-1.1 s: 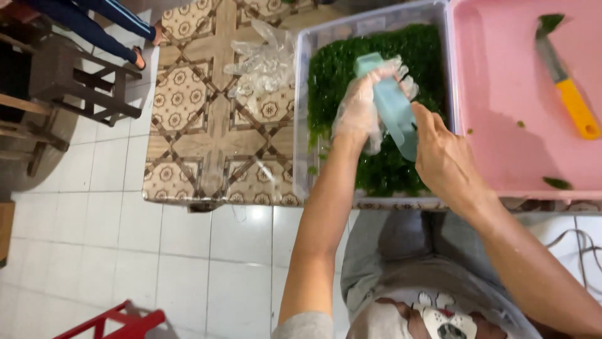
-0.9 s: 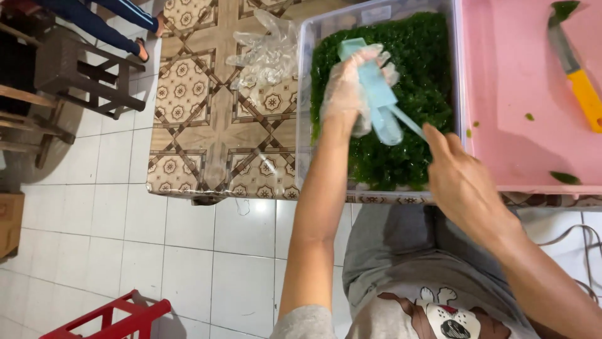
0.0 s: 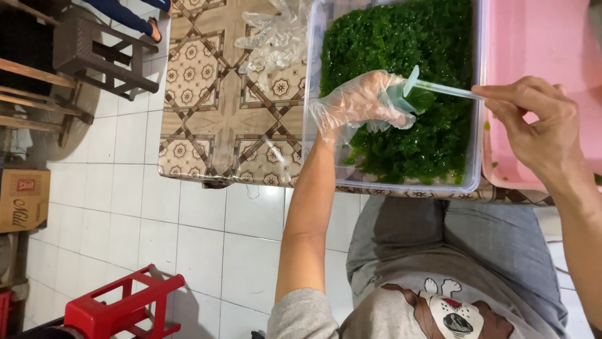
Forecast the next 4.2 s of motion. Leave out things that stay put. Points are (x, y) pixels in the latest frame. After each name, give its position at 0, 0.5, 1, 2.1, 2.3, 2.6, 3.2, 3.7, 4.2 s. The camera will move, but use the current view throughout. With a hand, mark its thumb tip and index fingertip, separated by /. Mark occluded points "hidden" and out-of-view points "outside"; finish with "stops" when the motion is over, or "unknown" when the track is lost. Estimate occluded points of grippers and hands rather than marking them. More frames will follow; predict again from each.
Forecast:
light blue plastic plunger: (442, 89) (434, 96) (450, 93) (433, 97) (438, 106) (452, 106) (455, 102) (449, 102) (456, 87)
left hand: (396, 122)/(406, 88) (407, 124)/(400, 114) (406, 125)/(417, 110) (402, 121)/(383, 108) (399, 123)/(396, 116) (401, 124)/(406, 116) (403, 121)/(411, 114) (402, 119)/(410, 100) (401, 113)/(404, 95)
right hand: (489, 102)/(481, 92) (484, 90)/(470, 97) (493, 98)/(496, 100) (476, 91)/(476, 99) (496, 91)/(478, 107) (506, 88)/(494, 101) (506, 91)/(502, 100) (500, 99)/(489, 105) (507, 96)/(500, 93)

